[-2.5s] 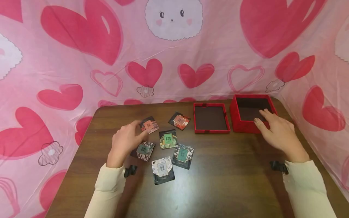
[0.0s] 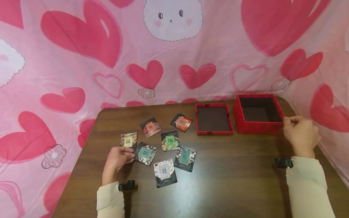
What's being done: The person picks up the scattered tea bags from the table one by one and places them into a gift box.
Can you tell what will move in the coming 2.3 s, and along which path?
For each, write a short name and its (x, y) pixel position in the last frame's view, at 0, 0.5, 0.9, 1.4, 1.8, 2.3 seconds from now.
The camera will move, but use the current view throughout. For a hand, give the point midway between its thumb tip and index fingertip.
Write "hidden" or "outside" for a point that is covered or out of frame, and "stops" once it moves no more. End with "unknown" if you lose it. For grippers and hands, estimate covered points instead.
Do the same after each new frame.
teal-label tea bag: (145, 154) (146, 145) (148, 130) (164, 124) (180, 120) (203, 115)
left hand: (132, 156) (132, 144) (135, 129) (151, 123) (167, 118) (191, 111)

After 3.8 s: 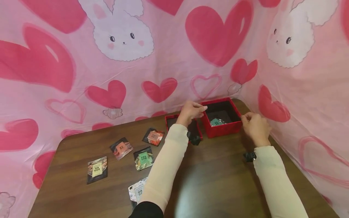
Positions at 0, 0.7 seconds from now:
left hand: (207, 108) (186, 108)

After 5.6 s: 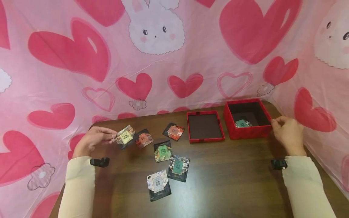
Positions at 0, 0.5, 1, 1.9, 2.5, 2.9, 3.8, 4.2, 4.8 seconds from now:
yellow-label tea bag: (126, 137) (145, 125) (166, 118) (210, 111) (242, 106) (252, 107) (243, 123) stops
left hand: (114, 136) (132, 123) (154, 114) (200, 106) (230, 104) (239, 105) (236, 108) (229, 105) (205, 104)

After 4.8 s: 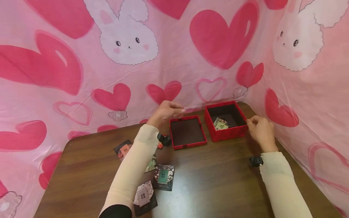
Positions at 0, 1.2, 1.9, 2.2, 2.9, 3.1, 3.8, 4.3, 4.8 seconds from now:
red-orange tea bag: (160, 145) (160, 145) (157, 140) (158, 140) (154, 139) (153, 137) (159, 123) (175, 115) (198, 110)
left hand: (184, 109) (145, 125) (148, 142) (148, 144) (143, 140) (140, 138) (146, 124) (162, 115) (185, 110)

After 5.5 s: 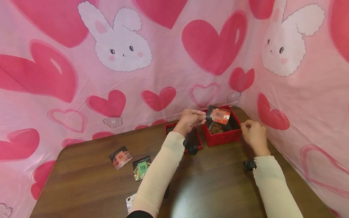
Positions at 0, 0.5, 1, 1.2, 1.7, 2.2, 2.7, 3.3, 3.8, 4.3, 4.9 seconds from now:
red-orange tea bag: (219, 115) (217, 128) stops
left hand: (207, 116) (207, 121) (202, 118) (195, 118) (172, 122) (146, 128) (124, 136) (101, 146) (110, 155) (110, 159) (109, 161)

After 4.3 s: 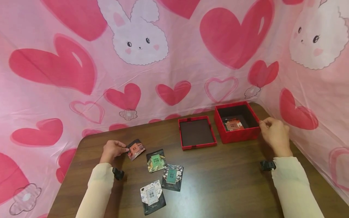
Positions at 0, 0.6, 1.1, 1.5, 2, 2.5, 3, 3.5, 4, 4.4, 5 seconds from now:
salmon-pink tea bag: (135, 149) (136, 149) (133, 150) (132, 141) (138, 133) (148, 128) (161, 123) (178, 120) (195, 119) (214, 117) (236, 111)
left hand: (125, 151) (125, 153) (121, 150) (120, 141) (125, 131) (136, 126) (149, 120) (167, 117) (184, 114) (203, 112) (224, 106)

